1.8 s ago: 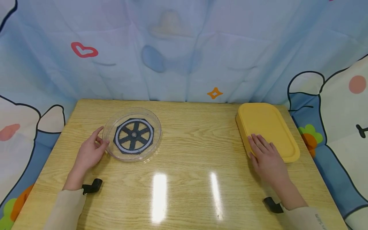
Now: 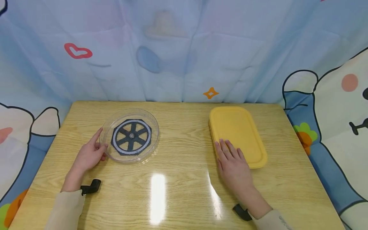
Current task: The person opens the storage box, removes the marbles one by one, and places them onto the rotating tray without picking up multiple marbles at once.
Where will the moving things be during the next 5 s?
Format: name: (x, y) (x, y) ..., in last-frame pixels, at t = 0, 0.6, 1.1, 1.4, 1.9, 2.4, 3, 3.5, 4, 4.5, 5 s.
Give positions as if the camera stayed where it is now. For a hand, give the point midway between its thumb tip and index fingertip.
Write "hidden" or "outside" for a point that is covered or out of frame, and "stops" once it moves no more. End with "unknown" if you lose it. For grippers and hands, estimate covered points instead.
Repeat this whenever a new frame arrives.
yellow storage box: (236, 140) (224, 141) (213, 141) (210, 141) (203, 141) (200, 142) stops
yellow box lid: (237, 136) (225, 137) (214, 138) (210, 136) (203, 136) (200, 139) (200, 137) (208, 127) (240, 125) (256, 133) (258, 142)
right hand: (226, 151) (213, 152) (202, 153) (198, 152) (191, 153) (187, 153) (188, 150) (213, 134) (272, 119) (295, 130) (296, 145)

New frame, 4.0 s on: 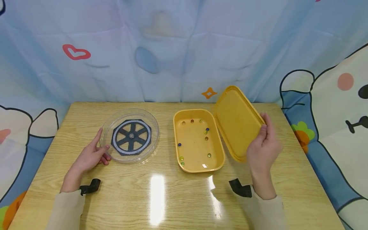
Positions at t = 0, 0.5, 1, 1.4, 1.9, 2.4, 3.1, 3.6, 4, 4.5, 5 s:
yellow box lid: (240, 125) (255, 132) (257, 141) (260, 145) stops
right hand: (271, 118) (293, 129) (294, 144) (295, 149) (295, 150) (282, 129) (212, 107) (192, 120) (187, 126) stops

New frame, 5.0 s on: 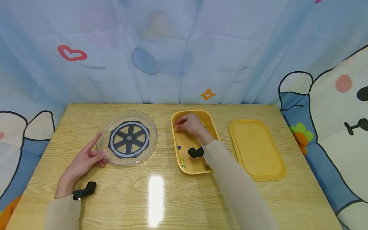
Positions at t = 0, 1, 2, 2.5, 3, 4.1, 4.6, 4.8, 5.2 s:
clear amber marble: (176, 127) (161, 117) (128, 134) (111, 157) stops
blue marble: (179, 147) (179, 147) (179, 147) (179, 147) (179, 147) (179, 147) (179, 146) (180, 144) (179, 132)
right hand: (185, 126) (171, 118) (140, 131) (141, 129) (162, 115) (190, 146) (190, 146) (191, 143) (190, 132)

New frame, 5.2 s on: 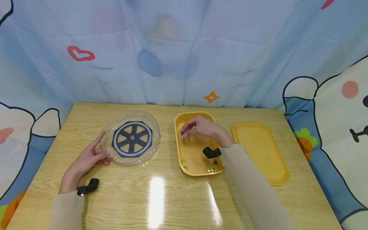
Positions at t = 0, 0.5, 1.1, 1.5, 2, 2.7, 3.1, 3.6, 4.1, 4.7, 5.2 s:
blue marble: (182, 134) (159, 121) (137, 127) (135, 131) (117, 156) stops
yellow-green marble: (183, 162) (183, 162) (183, 162) (183, 162) (183, 162) (183, 162) (183, 162) (183, 162) (184, 160) (184, 153) (183, 135)
right hand: (193, 133) (171, 122) (151, 127) (149, 130) (156, 122) (186, 127) (194, 147) (194, 157) (194, 160) (194, 153) (193, 136)

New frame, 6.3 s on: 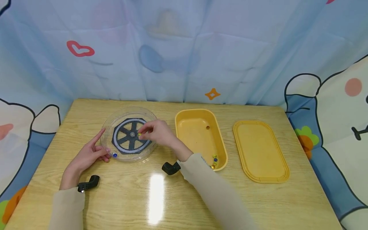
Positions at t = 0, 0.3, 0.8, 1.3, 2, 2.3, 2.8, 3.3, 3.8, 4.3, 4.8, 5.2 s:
yellow-green marble: (139, 134) (138, 135) (133, 139) (128, 142) hidden hidden hidden hidden hidden hidden hidden hidden
green marble: (186, 165) (186, 165) (186, 165) (186, 165) (186, 165) (186, 165) (186, 165) (187, 165) (185, 159) (185, 144) (165, 132) (150, 131)
right hand: (151, 135) (150, 134) (169, 124) (193, 132) (196, 160) (197, 164) (197, 165) (198, 166) (196, 159) (195, 143) (176, 132) (162, 131)

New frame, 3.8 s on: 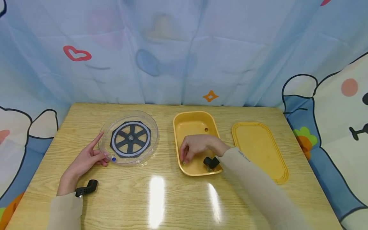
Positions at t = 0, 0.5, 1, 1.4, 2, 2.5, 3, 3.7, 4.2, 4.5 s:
green marble: (183, 162) (183, 146) (163, 135) (148, 135) (141, 139) (104, 142) stops
reddish-brown marble: (206, 130) (206, 130) (206, 130) (206, 130) (206, 130) (206, 130) hidden hidden (195, 136) (188, 142)
right hand: (194, 161) (193, 145) (174, 135) (160, 134) (154, 137) (177, 124) (197, 124) (205, 138) (203, 133) (201, 140)

